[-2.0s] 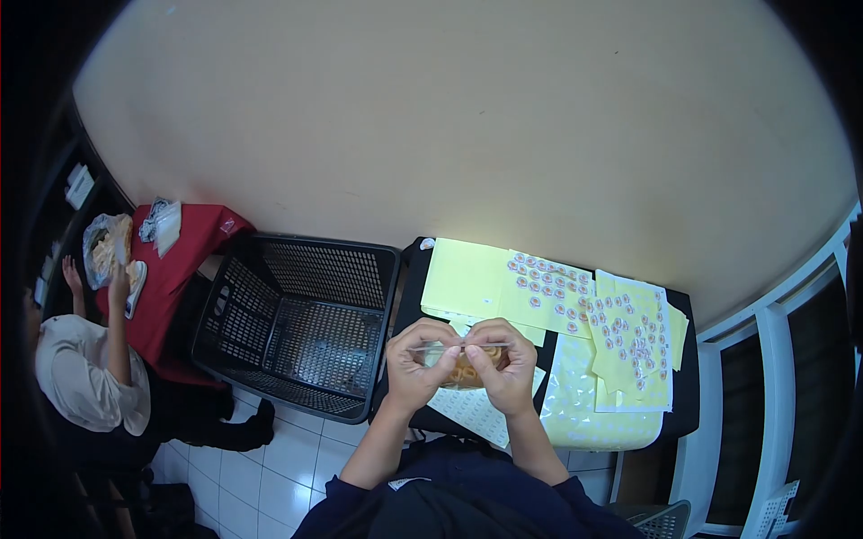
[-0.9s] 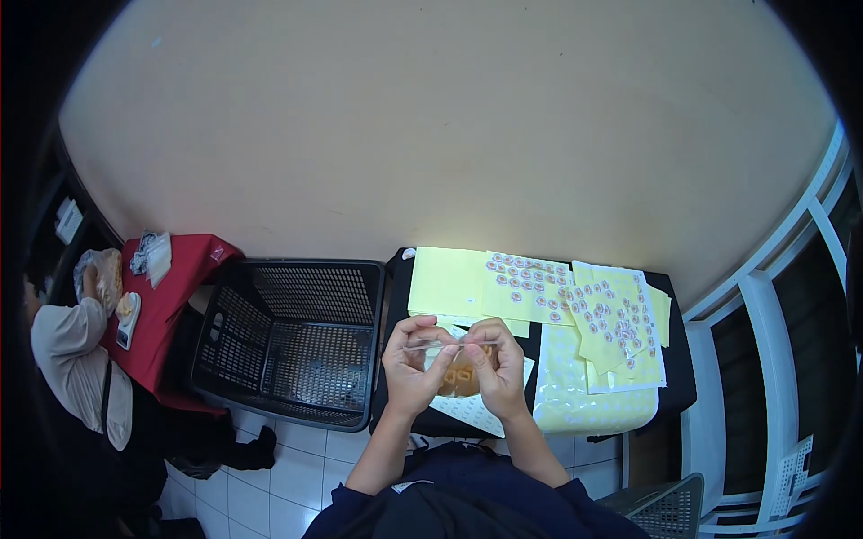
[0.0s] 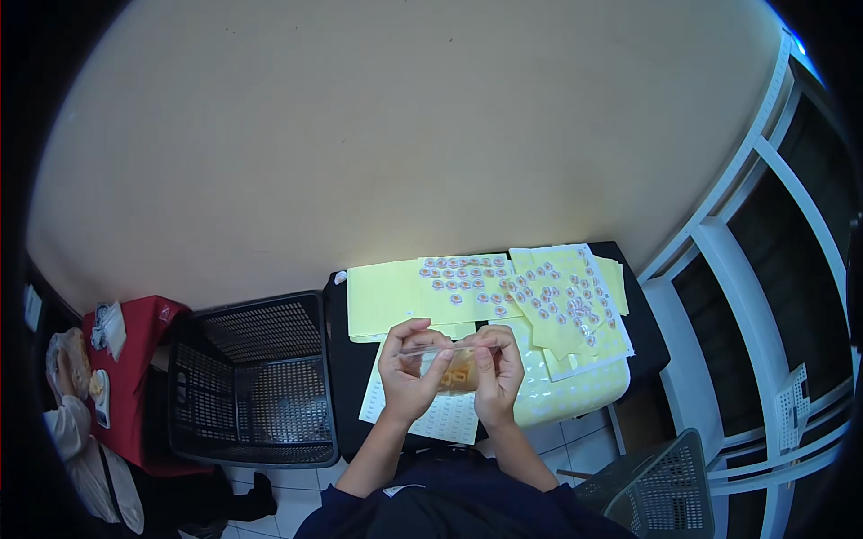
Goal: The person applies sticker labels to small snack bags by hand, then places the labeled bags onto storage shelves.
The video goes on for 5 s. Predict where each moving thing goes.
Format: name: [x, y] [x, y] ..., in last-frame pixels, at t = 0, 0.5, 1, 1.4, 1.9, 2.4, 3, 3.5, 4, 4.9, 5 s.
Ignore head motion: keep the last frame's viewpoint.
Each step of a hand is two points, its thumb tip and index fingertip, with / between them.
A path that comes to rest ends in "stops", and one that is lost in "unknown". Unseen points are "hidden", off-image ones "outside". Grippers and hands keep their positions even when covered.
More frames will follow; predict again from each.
clear zip bag of yellow snacks: [450, 368] [435, 351] [416, 356] [398, 372] [376, 394] [371, 387] [396, 397] [391, 356] [428, 308] stops
left hand: [450, 353]/[426, 321] [428, 336]/[399, 307] [404, 347]/[365, 314] [366, 362]/[330, 332] [367, 381]/[325, 347] [370, 377]/[339, 342] [384, 391]/[367, 358] [382, 353]/[395, 341] [421, 298]/[443, 304] [417, 300]/[438, 305] [418, 300]/[445, 302]
right hand: [478, 349]/[476, 346] [463, 328]/[463, 321] [433, 338]/[436, 337] [418, 354]/[419, 351] [388, 379]/[392, 378] [382, 376]/[383, 375] [394, 389]/[405, 384] [483, 321]/[485, 316] [496, 298]/[498, 294] [506, 292]/[508, 290] [506, 291]/[508, 289]

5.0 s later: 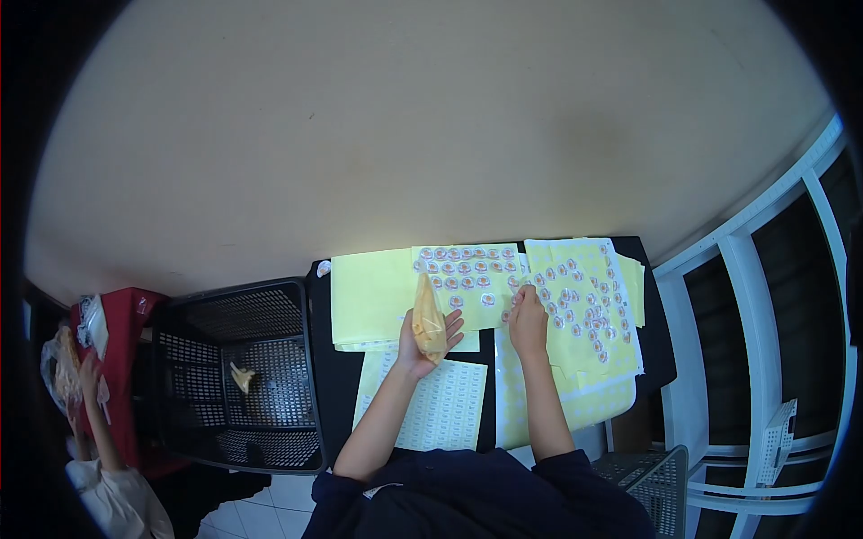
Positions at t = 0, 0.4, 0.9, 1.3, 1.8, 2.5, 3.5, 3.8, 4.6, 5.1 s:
clear zip bag of yellow snacks: [427, 318] [418, 329] [405, 346] [408, 355] [408, 361] [404, 362] [418, 362] [412, 367] [309, 410] [306, 419]
round pink and white sticker: [515, 299] [496, 307] [423, 353] [415, 370] [417, 363] [405, 371] [425, 370] [417, 376] hidden hidden
left hand: [415, 307]/[447, 312] [403, 320]/[408, 322] [420, 376]/[391, 333] [422, 382]/[395, 338] [421, 373]/[396, 338] [394, 361]/[393, 357] [431, 380]/[405, 350] [404, 364]/[400, 357] [285, 408]/[312, 400] [286, 419]/[307, 408]
right hand: [520, 299]/[521, 297] [506, 307]/[503, 305] [432, 349]/[429, 335] [422, 363]/[398, 332] [424, 366]/[404, 340] [414, 374]/[447, 312] [424, 352]/[452, 305] [413, 385]/[449, 314] [378, 402]/[371, 379] [369, 408]/[357, 389]

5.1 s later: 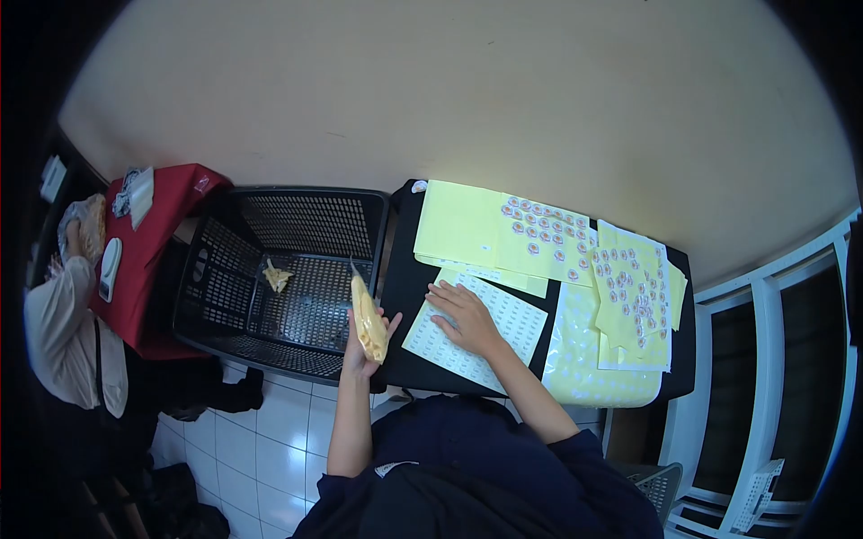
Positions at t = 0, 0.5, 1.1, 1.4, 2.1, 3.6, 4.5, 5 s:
clear zip bag of yellow snacks: [367, 315] [396, 290] [405, 287] [430, 270] [493, 285] [512, 310] [511, 416] outside
round pink and white sticker: hidden hidden hidden hidden hidden hidden [495, 415] [541, 523]
small white rectangular label: hidden hidden [443, 293] [489, 267] [479, 261] [483, 286] [489, 364] [563, 490]
left hand: [344, 310]/[373, 304] [376, 277]/[405, 278] [394, 277]/[401, 277] [428, 274]/[414, 268] [487, 290]/[479, 264] [513, 320]/[503, 278] [502, 410]/[512, 365] [550, 519]/[569, 489]
right hand: [436, 319]/[431, 297] [439, 315]/[432, 300] [447, 301]/[447, 297] [494, 268]/[493, 265] [488, 265]/[492, 228] [495, 283]/[509, 240] [495, 420]/[543, 399] [534, 530]/[578, 527]

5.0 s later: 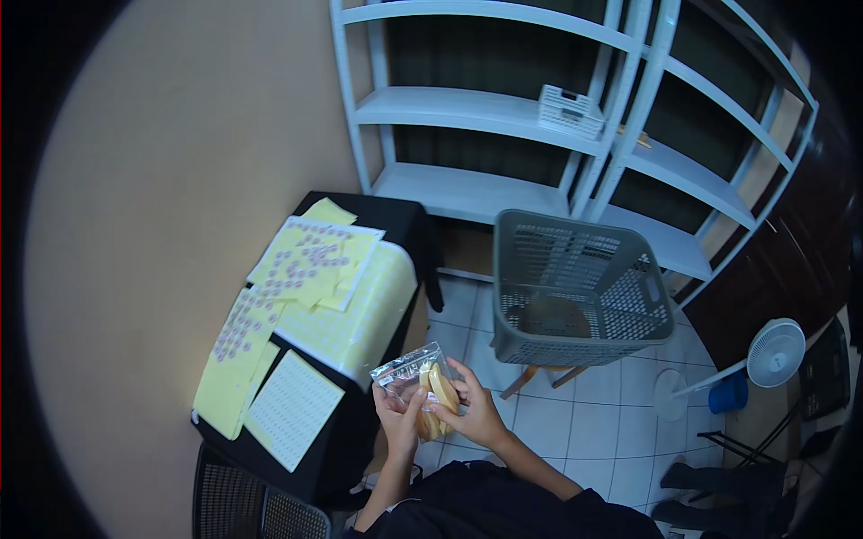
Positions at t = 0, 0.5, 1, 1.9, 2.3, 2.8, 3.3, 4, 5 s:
clear zip bag of yellow snacks: [421, 392] [588, 333] [643, 259] [642, 148] [639, 147] [657, 155] [657, 155] hidden hidden
round pink and white sticker: [427, 400] [575, 346] [636, 269] hidden hidden hidden hidden hidden hidden
small white rectangular label: [386, 379] [545, 326] [622, 241] hidden hidden hidden hidden hidden hidden
left hand: [424, 391]/[395, 370] [570, 336]/[555, 324] [630, 279]/[612, 260] [631, 293]/[618, 285] [632, 305]/[619, 299] [624, 352]/[607, 350] outside outside unknown
right hand: [433, 408]/[450, 359] [599, 373]/[599, 353] [645, 295]/[645, 287] [648, 151]/[645, 155] [646, 150]/[644, 155] [645, 171]/[644, 170] [516, 502]/[506, 507] [325, 504]/[316, 506] unknown

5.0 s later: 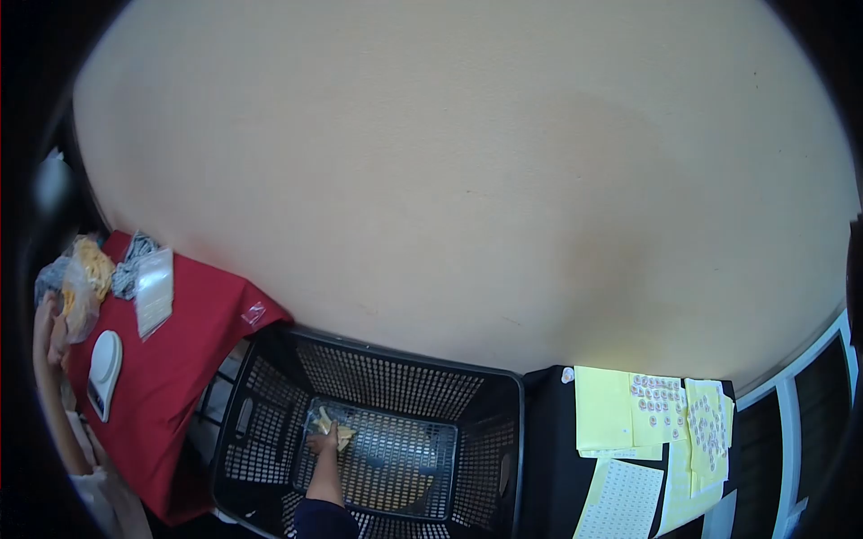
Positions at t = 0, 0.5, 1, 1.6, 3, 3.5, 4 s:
clear zip bag of yellow snacks: hidden hidden [369, 432] [646, 494] [702, 504] stops

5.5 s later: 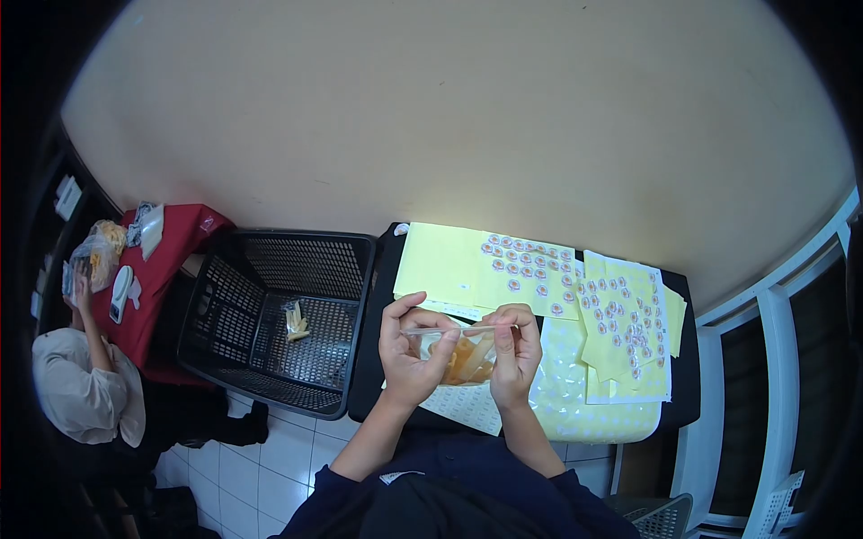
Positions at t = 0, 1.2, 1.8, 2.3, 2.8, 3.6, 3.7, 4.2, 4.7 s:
clear zip bag of yellow snacks: [462, 353] [465, 347] [461, 346] [455, 340] [423, 337] [366, 324] [367, 324] [378, 319] [370, 322]
left hand: [455, 331]/[421, 293] [464, 340]/[461, 333] [459, 336]/[456, 333] [452, 331]/[458, 326] [425, 360]/[415, 319] [347, 330]/[375, 319] [348, 329]/[376, 320] [359, 323]/[392, 319] [353, 325]/[386, 317]
right hand: [498, 326]/[497, 323] [482, 335]/[485, 334] [471, 338]/[477, 337] [473, 330]/[476, 329] [449, 318]/[453, 317] [414, 369]/[403, 339] [412, 366]/[403, 338] [412, 363]/[405, 346] [409, 362]/[406, 354]

